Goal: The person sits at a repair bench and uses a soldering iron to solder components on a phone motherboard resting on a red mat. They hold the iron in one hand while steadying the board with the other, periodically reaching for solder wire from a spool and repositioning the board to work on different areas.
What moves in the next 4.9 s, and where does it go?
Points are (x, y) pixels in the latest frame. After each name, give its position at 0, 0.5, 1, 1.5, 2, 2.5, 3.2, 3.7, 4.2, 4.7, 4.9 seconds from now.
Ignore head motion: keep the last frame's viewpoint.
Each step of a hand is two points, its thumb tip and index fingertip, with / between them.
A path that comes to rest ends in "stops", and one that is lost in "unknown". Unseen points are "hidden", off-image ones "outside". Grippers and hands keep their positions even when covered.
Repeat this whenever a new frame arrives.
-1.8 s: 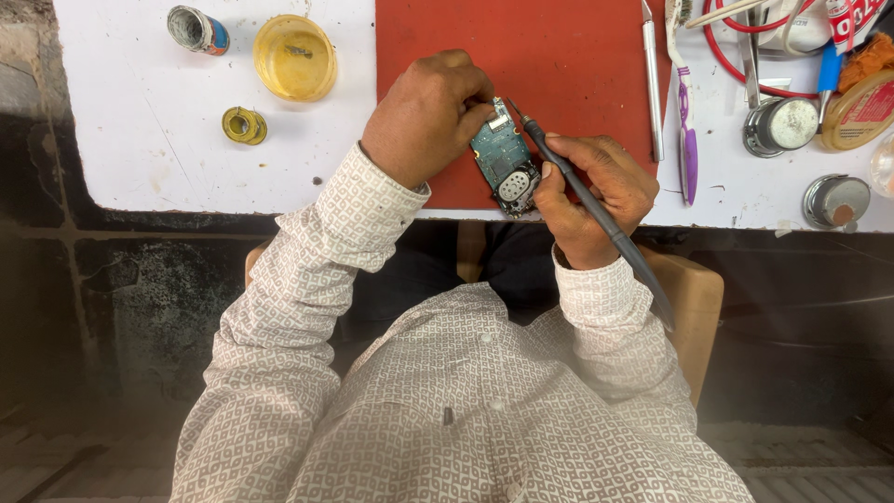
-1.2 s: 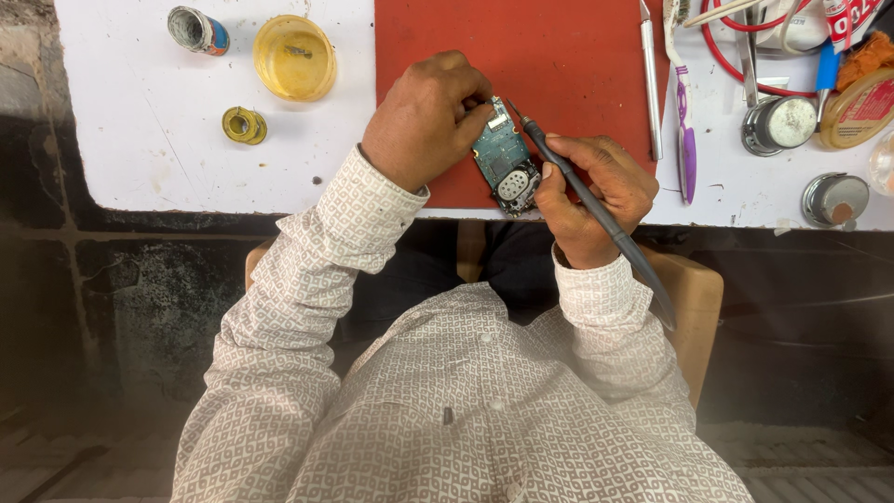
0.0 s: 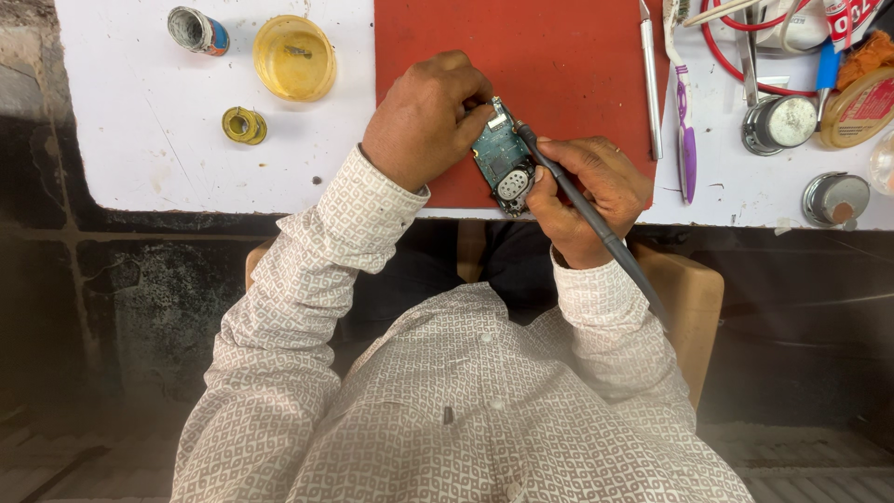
grey soldering iron: (590, 212) (590, 213) (591, 212) (590, 212) (591, 212) (590, 212) (589, 212) (591, 211) (594, 206) (615, 189) (611, 194)
right hand: (538, 164)/(548, 141) (539, 163)/(547, 140) (540, 165)/(549, 141) (539, 164)/(548, 140) (540, 163)/(549, 139) (542, 165)/(548, 139) (544, 165)/(548, 140) (548, 168)/(551, 140) (550, 161)/(552, 134) (562, 149)/(558, 129) (557, 147)/(555, 130)

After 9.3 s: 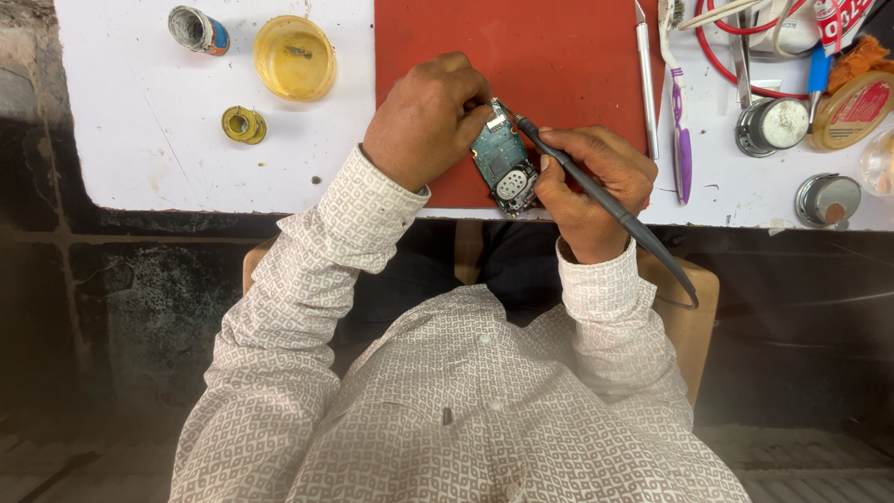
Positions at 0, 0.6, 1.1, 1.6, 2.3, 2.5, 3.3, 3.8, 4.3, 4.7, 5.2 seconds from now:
left hand: (487, 109)/(479, 101) (487, 110)/(479, 101) (487, 109)/(480, 100) (486, 108)/(480, 101) (486, 110)/(481, 100) (487, 109)/(480, 100) (479, 105)/(475, 93) stops

